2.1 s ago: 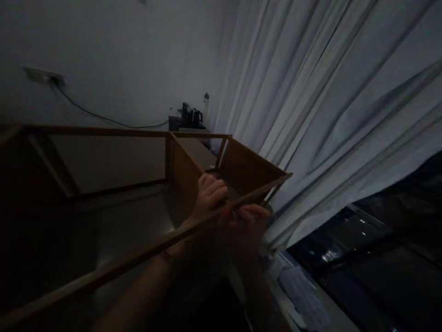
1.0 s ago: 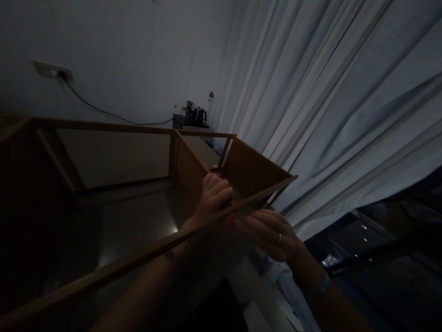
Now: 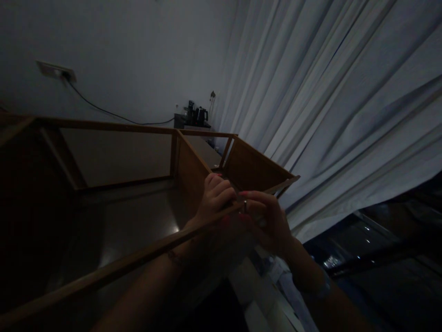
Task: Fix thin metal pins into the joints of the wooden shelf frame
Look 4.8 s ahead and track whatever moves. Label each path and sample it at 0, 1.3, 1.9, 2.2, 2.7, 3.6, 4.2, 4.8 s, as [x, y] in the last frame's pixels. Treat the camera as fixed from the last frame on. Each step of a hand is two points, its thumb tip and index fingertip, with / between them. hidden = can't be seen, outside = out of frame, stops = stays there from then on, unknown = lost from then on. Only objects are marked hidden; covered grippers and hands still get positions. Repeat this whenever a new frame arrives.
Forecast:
thin metal hex key: [245, 207] [240, 214] [239, 215] hidden hidden [245, 216] [239, 213] [239, 214]
left hand: [232, 221]/[232, 208] [238, 204]/[230, 207] [233, 215]/[233, 207] [233, 216]/[231, 206] [236, 211]/[231, 206] [232, 219]/[231, 207] [233, 212]/[228, 208] [232, 216]/[229, 209]
right hand: [243, 214]/[240, 196] [241, 216]/[237, 231] [243, 230]/[235, 224] [250, 219]/[237, 227] [241, 217]/[235, 214] [252, 214]/[253, 202] [241, 216]/[234, 235] [242, 217]/[244, 220]

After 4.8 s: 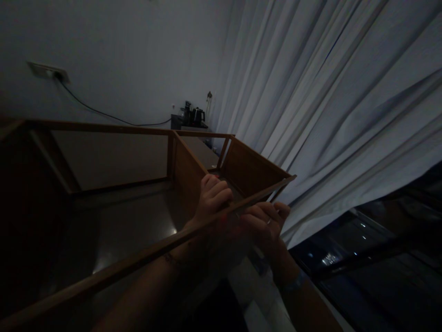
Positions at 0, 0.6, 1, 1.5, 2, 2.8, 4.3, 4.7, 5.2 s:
thin metal hex key: [237, 215] [238, 216] [239, 216] [238, 216] hidden hidden hidden [199, 281] [291, 251]
left hand: [229, 217]/[227, 210] [232, 216]/[227, 211] [233, 214]/[228, 212] [228, 215]/[226, 213] [231, 216]/[226, 215] [228, 222]/[225, 207] outside unknown
right hand: [239, 218]/[242, 220] [239, 217]/[242, 221] [246, 203]/[245, 225] [247, 208]/[234, 232] [238, 223]/[238, 232] [255, 241]/[255, 256] unknown

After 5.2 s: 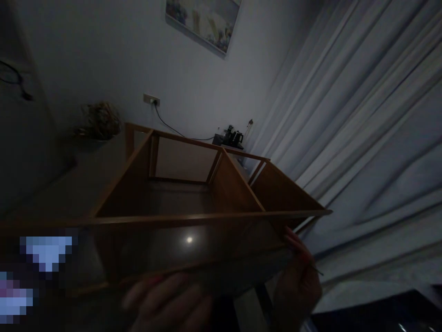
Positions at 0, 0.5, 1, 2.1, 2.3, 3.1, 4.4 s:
right hand: [301, 259]/[283, 242] [310, 232]/[297, 229] [273, 224]/[272, 216] [276, 227]/[275, 223] [273, 229]/[269, 226] [274, 224]/[267, 224] [270, 220]/[263, 227]

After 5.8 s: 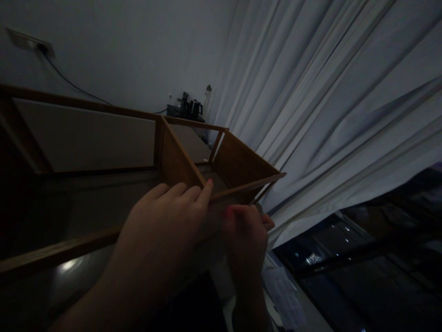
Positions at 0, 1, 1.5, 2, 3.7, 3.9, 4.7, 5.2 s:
thin metal hex key: hidden [271, 234] [286, 216] [298, 202] [301, 197] [299, 199] [296, 194] [295, 191]
left hand: [192, 213]/[212, 188] [230, 217]/[249, 197] unknown
right hand: [228, 211]/[225, 218] [278, 234]/[269, 237] unknown

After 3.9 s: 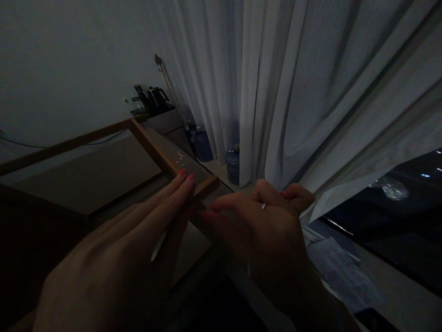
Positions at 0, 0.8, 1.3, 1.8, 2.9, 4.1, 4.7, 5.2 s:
thin metal hex key: [249, 267] [252, 234] [253, 218] [236, 188] [246, 211] [213, 211] [211, 208] [206, 212]
right hand: [208, 209]/[215, 208] [198, 201]/[205, 201] [200, 201]/[218, 183] [194, 198]/[190, 177] [240, 213]/[250, 161] [224, 212]/[224, 206] [223, 204]/[217, 188] [219, 213]/[207, 199]

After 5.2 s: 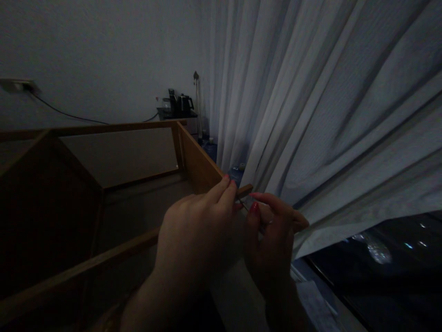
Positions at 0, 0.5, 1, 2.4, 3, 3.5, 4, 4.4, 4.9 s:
right hand: [254, 211]/[250, 198] [254, 209]/[250, 196] [252, 207]/[244, 197] [242, 236]/[239, 236] [251, 236]/[243, 213] [258, 222]/[258, 197] [248, 244]/[248, 217] [247, 231]/[239, 218] [265, 220]/[258, 212]

